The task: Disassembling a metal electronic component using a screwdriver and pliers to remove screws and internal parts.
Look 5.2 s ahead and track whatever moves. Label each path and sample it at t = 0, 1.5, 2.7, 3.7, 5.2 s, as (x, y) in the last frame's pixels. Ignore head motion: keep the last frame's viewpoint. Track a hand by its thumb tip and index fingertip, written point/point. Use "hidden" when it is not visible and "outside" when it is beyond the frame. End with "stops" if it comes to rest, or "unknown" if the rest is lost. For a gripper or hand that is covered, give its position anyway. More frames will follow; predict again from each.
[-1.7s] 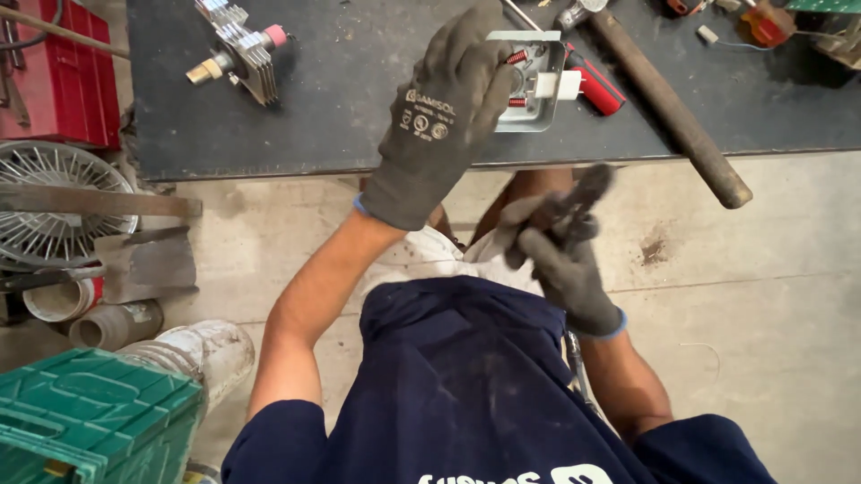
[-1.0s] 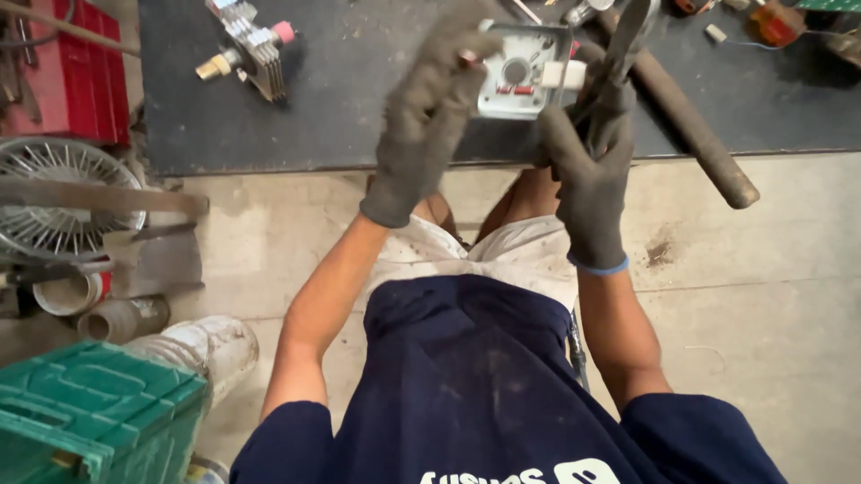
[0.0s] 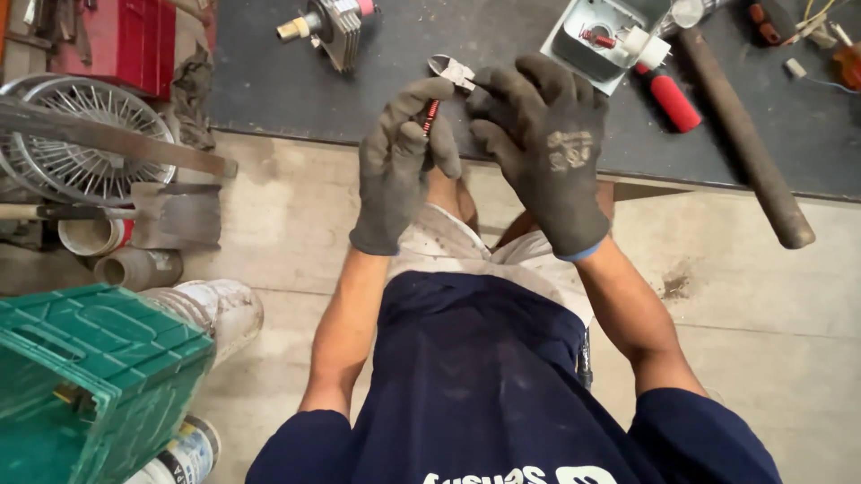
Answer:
small red copper coil: (430, 116) (518, 170) (507, 206) (512, 177) (522, 210)
left hand: (415, 131)/(450, 90) (489, 176)/(511, 171) (502, 185)/(495, 211) (509, 182)/(501, 158) (506, 197)/(516, 180)
right hand: (482, 123)/(493, 75) (526, 172)/(523, 154) (523, 193)/(503, 186) (527, 185)/(549, 153) (527, 221)/(506, 182)

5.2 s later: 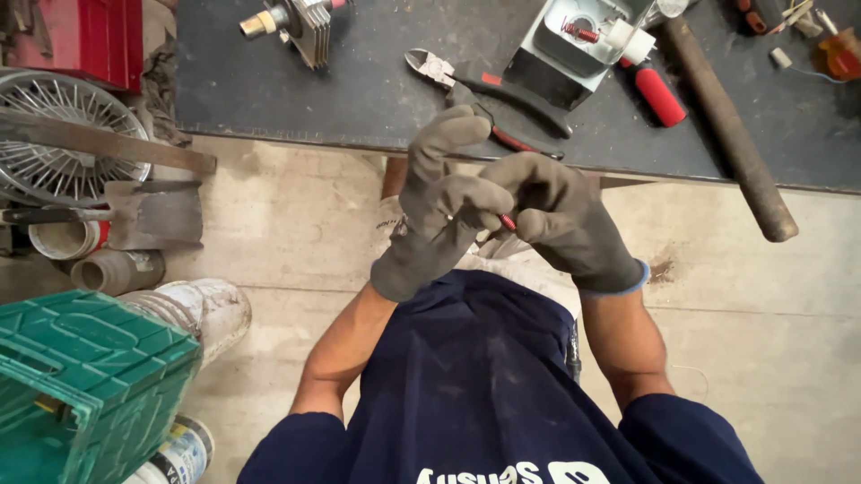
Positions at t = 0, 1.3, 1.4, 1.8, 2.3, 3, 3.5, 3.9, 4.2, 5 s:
black and red cutting pliers: (478, 95) (478, 95) (478, 95) (478, 95) (488, 109) (584, 159) (675, 170) (595, 205) (592, 201) (607, 195)
silver metal magnetron housing: (574, 44) (574, 44) (574, 44) (574, 44) (574, 44) (574, 44) (596, 53) (581, 65) (576, 68) (603, 67)
small red copper coil: (507, 222) (504, 209) (505, 213) hidden hidden hidden (439, 35) stops
small red copper coil: (581, 32) (581, 32) (581, 32) (581, 32) (581, 32) (581, 32) (581, 67) (577, 101) (570, 111) (584, 115)
left hand: (491, 208)/(500, 188) (509, 213)/(500, 183) (502, 214)/(499, 184) (497, 185)/(511, 158) (446, 23)/(439, 6) (444, 26)/outside (596, 99)/(559, 15) (574, 109)/(578, 61) (569, 98)/(572, 80) (553, 102)/(605, 77)
right hand: (512, 233)/(491, 189) (497, 223)/(486, 208) (498, 223)/(489, 206) (497, 190)/(490, 176) (502, 157)/(512, 125) (615, 222)/(611, 182) (679, 244)/(660, 261) (629, 265)/(609, 272) (612, 262)/(592, 263) (610, 248)/(607, 259)

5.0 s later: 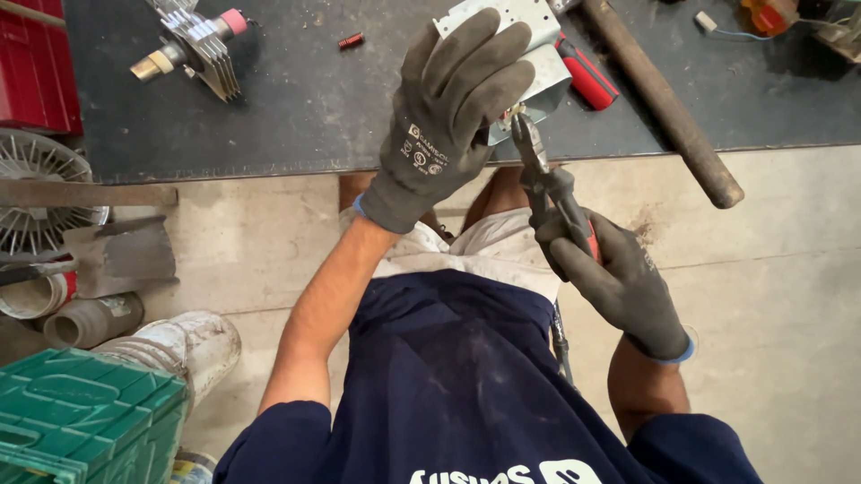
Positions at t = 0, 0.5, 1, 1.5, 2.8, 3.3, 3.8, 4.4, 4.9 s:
black and red cutting pliers: (546, 191) (540, 188) (523, 190) (520, 193) (518, 187) (518, 182) stops
right hand: (558, 243)/(556, 255) (549, 243)/(542, 247) (526, 242)/(515, 231) (504, 238)/(498, 237) (508, 214)/(475, 234) (498, 206)/(493, 220) (498, 208)/(499, 215) (495, 200)/(495, 218) (496, 210)/(507, 224)

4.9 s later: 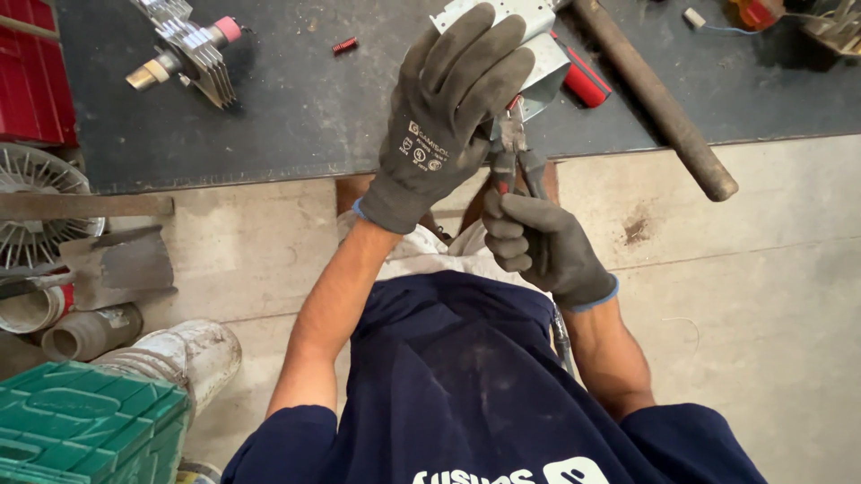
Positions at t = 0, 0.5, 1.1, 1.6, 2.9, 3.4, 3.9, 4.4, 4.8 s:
black and red cutting pliers: (517, 172) (520, 168) (530, 179) (516, 195) (505, 202) (749, 82) (690, 52) (698, 52) (698, 52)
silver metal magnetron housing: (515, 51) (518, 48) (515, 59) (515, 59) (513, 60) (513, 65) (497, 83) (487, 88) (487, 88)
small red copper coil: (513, 102) (514, 100) (519, 101) (515, 105) (504, 81) (494, 75) (470, 119) (448, 135) (472, 212)
left hand: (488, 84)/(527, 55) (487, 93)/(528, 54) (522, 135)/(508, 103) (513, 101)/(496, 100) (501, 96)/(491, 94) (498, 76)/(485, 64) (468, 126)/(472, 110) (457, 145)/(449, 94) (476, 219)/(448, 174)
right hand: (498, 203)/(509, 217) (497, 197)/(510, 210) (493, 206)/(493, 228) (473, 230)/(474, 245) (490, 258)/(458, 215) (702, 104)/(734, 100) (677, 77)/(703, 26) (686, 104)/(698, 74) (495, 227)/(476, 188)

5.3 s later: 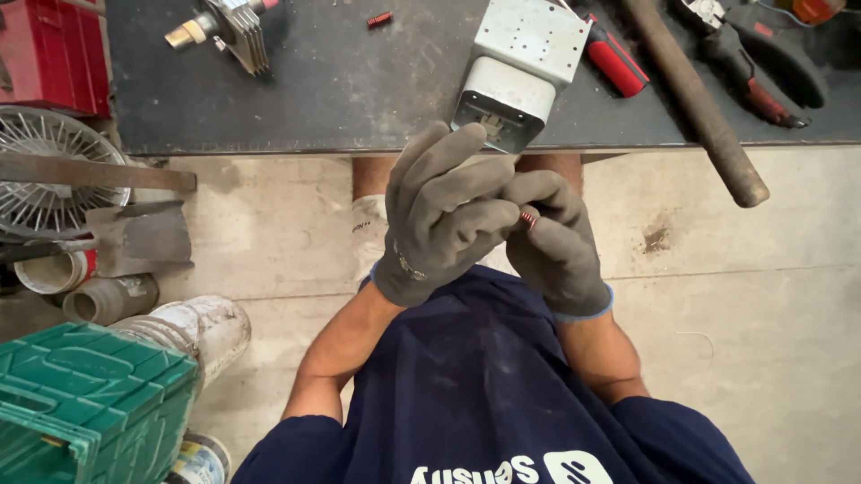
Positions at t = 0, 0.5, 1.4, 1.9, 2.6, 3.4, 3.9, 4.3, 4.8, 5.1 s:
small red copper coil: (526, 218) (532, 223) (556, 237) (555, 244) (555, 246) (543, 237) (516, 248) (518, 228) (520, 204) (523, 192)
left hand: (527, 199)/(510, 200) (545, 217)/(529, 206) (550, 226)/(546, 213) (548, 230)/(540, 216) (551, 232)/(539, 215) (561, 227)/(542, 204) (537, 220)/(531, 203) (533, 205)/(524, 186) (533, 186)/(519, 165) (496, 180)/(509, 166)
right hand: (530, 222)/(521, 216) (551, 222)/(553, 225) (571, 226)/(563, 223) (565, 235)/(552, 221) (564, 236)/(549, 216) (550, 232)/(544, 219) (498, 257)/(544, 207) (493, 249)/(541, 229) (510, 197)/(525, 176) (495, 197)/(519, 170)

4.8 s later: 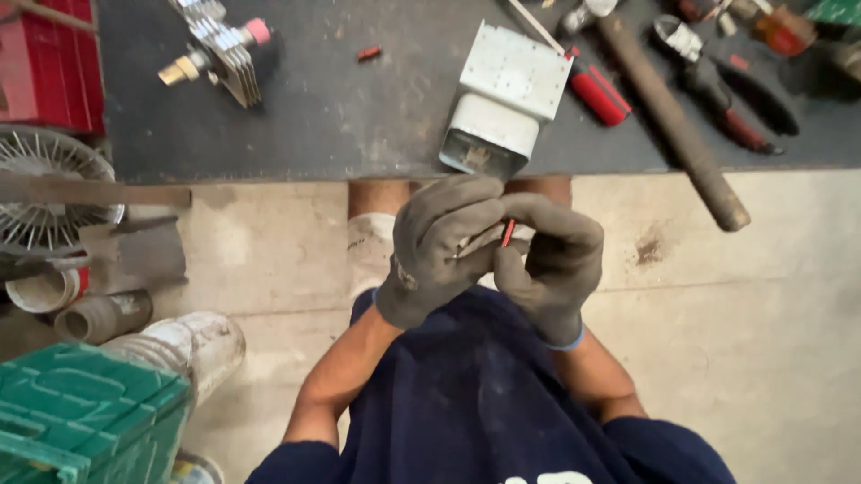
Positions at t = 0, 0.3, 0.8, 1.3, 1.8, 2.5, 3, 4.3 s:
small red copper coil: (369, 54) (369, 54) (369, 54) (369, 54) (369, 54) (369, 54) (371, 49) (492, 216)
small red copper coil: (509, 233) (511, 221) (494, 222) (481, 231) (484, 229) (488, 226) (526, 260) (523, 218)
left hand: (521, 216)/(507, 197) (485, 211)/(497, 197) (480, 229)/(485, 212) (474, 228)/(475, 220) (473, 226)/(469, 231) (475, 232)/(471, 213) (381, 67)/(355, 57) (480, 219)/(495, 200)
right hand: (499, 224)/(513, 205) (485, 226)/(507, 200) (488, 227)/(490, 211) (479, 235)/(483, 229) (478, 232)/(481, 234) (491, 227)/(484, 215) (534, 245)/(524, 271) (515, 227)/(530, 212)

